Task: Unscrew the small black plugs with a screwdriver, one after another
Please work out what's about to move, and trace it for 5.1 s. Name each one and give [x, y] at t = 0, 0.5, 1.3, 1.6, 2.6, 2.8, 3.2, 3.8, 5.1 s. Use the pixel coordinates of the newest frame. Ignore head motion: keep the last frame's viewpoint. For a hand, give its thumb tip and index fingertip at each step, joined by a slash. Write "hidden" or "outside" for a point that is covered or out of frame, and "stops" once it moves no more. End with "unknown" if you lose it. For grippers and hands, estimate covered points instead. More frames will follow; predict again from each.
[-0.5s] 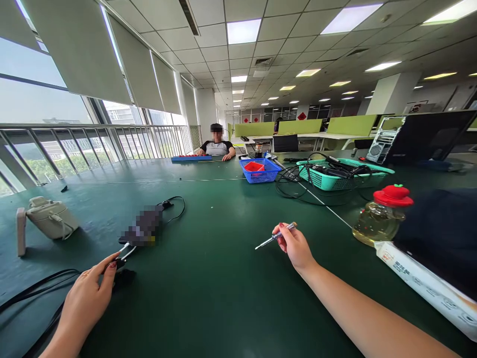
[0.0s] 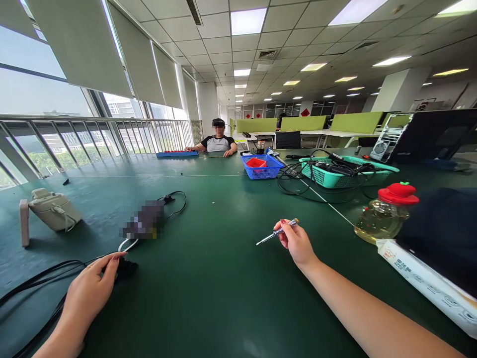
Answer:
small black plug: [127, 268] [127, 268] [127, 268] [130, 268] [135, 268] [135, 269] [135, 268] [136, 267] [245, 230]
left hand: [114, 256]/[121, 255] [115, 259]/[129, 255] [126, 262]/[131, 258] [122, 261]/[125, 257] [126, 262]/[131, 251] [141, 269]/[146, 258] [143, 268]/[148, 256] [140, 266]/[146, 255] [245, 235]/[252, 221]
right hand: [280, 219]/[275, 231] [281, 219]/[275, 231] [280, 219]/[274, 232] [279, 219]/[274, 232] [279, 219]/[274, 232] [279, 220]/[274, 232] [279, 220]/[273, 232] [278, 220]/[274, 232] [269, 229]/[268, 234]

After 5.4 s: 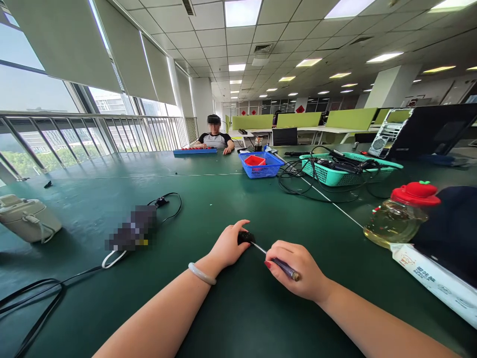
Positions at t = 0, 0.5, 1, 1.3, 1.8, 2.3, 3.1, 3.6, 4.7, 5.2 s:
slim screwdriver: [274, 260] [269, 262] [265, 266] [265, 266] [265, 263] [266, 261] stops
left hand: [247, 245]/[250, 223] [248, 244]/[251, 233] [248, 244]/[251, 232] [247, 244]/[250, 227] [247, 244]/[248, 229] [248, 244]/[246, 233] stops
right hand: [268, 260]/[269, 267] [262, 264]/[263, 266] [262, 271]/[262, 274] [262, 275]/[261, 277] [262, 272]/[261, 270] [262, 270]/[261, 269] [262, 258]/[259, 262] stops

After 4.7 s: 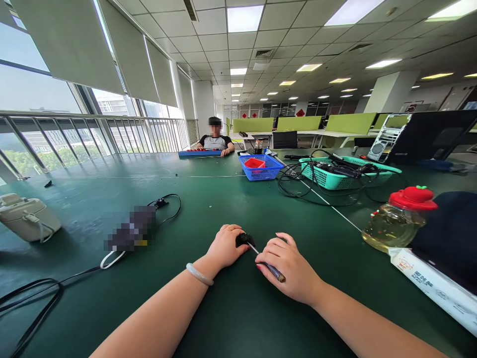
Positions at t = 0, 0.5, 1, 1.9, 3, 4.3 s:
slim screwdriver: [265, 262] [265, 261] [265, 260] [265, 260] [266, 259] [274, 241]
right hand: [260, 262]/[258, 266] [261, 260]/[258, 264] [262, 261]/[258, 265] [262, 260]/[258, 265] [263, 259]/[259, 264] [268, 242]/[267, 242]

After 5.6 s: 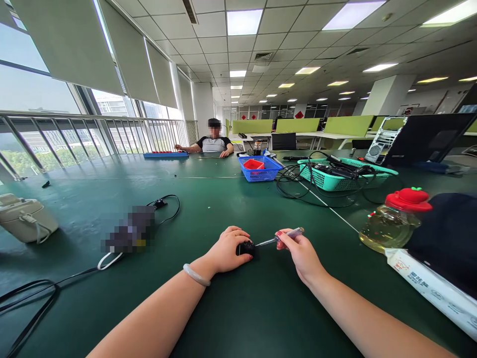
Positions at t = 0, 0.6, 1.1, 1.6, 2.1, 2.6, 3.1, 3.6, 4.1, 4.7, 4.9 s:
slim screwdriver: [279, 238] [277, 240] [277, 239] [278, 239] [276, 239] [277, 238] [279, 238] [279, 243] [276, 247] [274, 248] [274, 251]
small plug insert with metal contacts: hidden hidden hidden hidden hidden hidden [253, 249] [243, 271] stops
right hand: [276, 230]/[277, 235] [273, 233]/[273, 237] [274, 232]/[273, 237] [274, 231]/[274, 238] [275, 229]/[274, 239] [277, 228]/[274, 237] [279, 228]/[277, 236] [279, 228]/[278, 241] [271, 242]/[271, 252] [268, 244]/[271, 254] [269, 248]/[269, 256]

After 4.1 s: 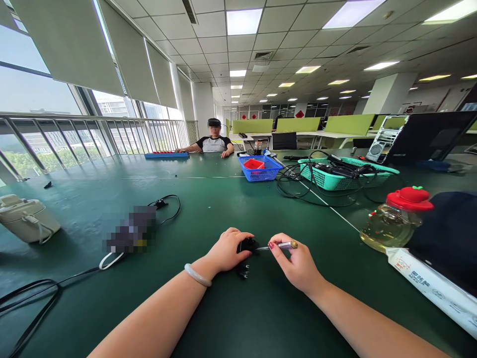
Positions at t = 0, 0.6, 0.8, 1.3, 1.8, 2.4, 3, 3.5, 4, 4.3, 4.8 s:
slim screwdriver: [276, 247] [275, 247] [274, 251] [270, 259] [267, 261] [271, 249] [276, 243] [273, 243] [277, 241] [277, 244] [275, 247]
small black plug: [248, 246] [249, 246] [249, 246] [250, 247] [250, 248] [248, 246] [249, 241] [248, 245] [249, 249] [252, 263] [184, 284]
left hand: [250, 254]/[255, 238] [252, 255]/[254, 238] [252, 256]/[254, 238] [254, 258]/[254, 238] [254, 257]/[254, 238] [253, 256]/[253, 237] [247, 243]/[256, 233] [239, 238]/[245, 232] [255, 253]/[258, 241] [260, 283]/[260, 260] [182, 294]/[195, 281]
right hand: [271, 242]/[271, 252] [269, 243]/[271, 254] [269, 248]/[269, 256] [268, 258]/[264, 261] [263, 260]/[262, 263] [268, 248]/[269, 254] [275, 240]/[273, 243] [270, 242]/[268, 249] [276, 238]/[274, 244] [273, 242]/[270, 247] [270, 247]/[267, 252]

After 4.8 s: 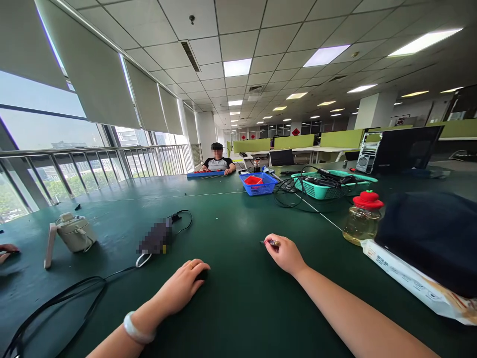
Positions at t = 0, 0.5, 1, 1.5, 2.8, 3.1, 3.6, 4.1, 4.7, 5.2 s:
small black plug: [202, 274] [161, 281] stops
left hand: [201, 281]/[210, 272] [146, 286]/[148, 269] [142, 284]/[146, 274] [162, 273]/[163, 269] [158, 271]/[163, 264] [155, 273]/[164, 263] [158, 276]/[167, 268] [157, 275]/[166, 267] [161, 276]/[166, 268] [162, 277]/[166, 270]

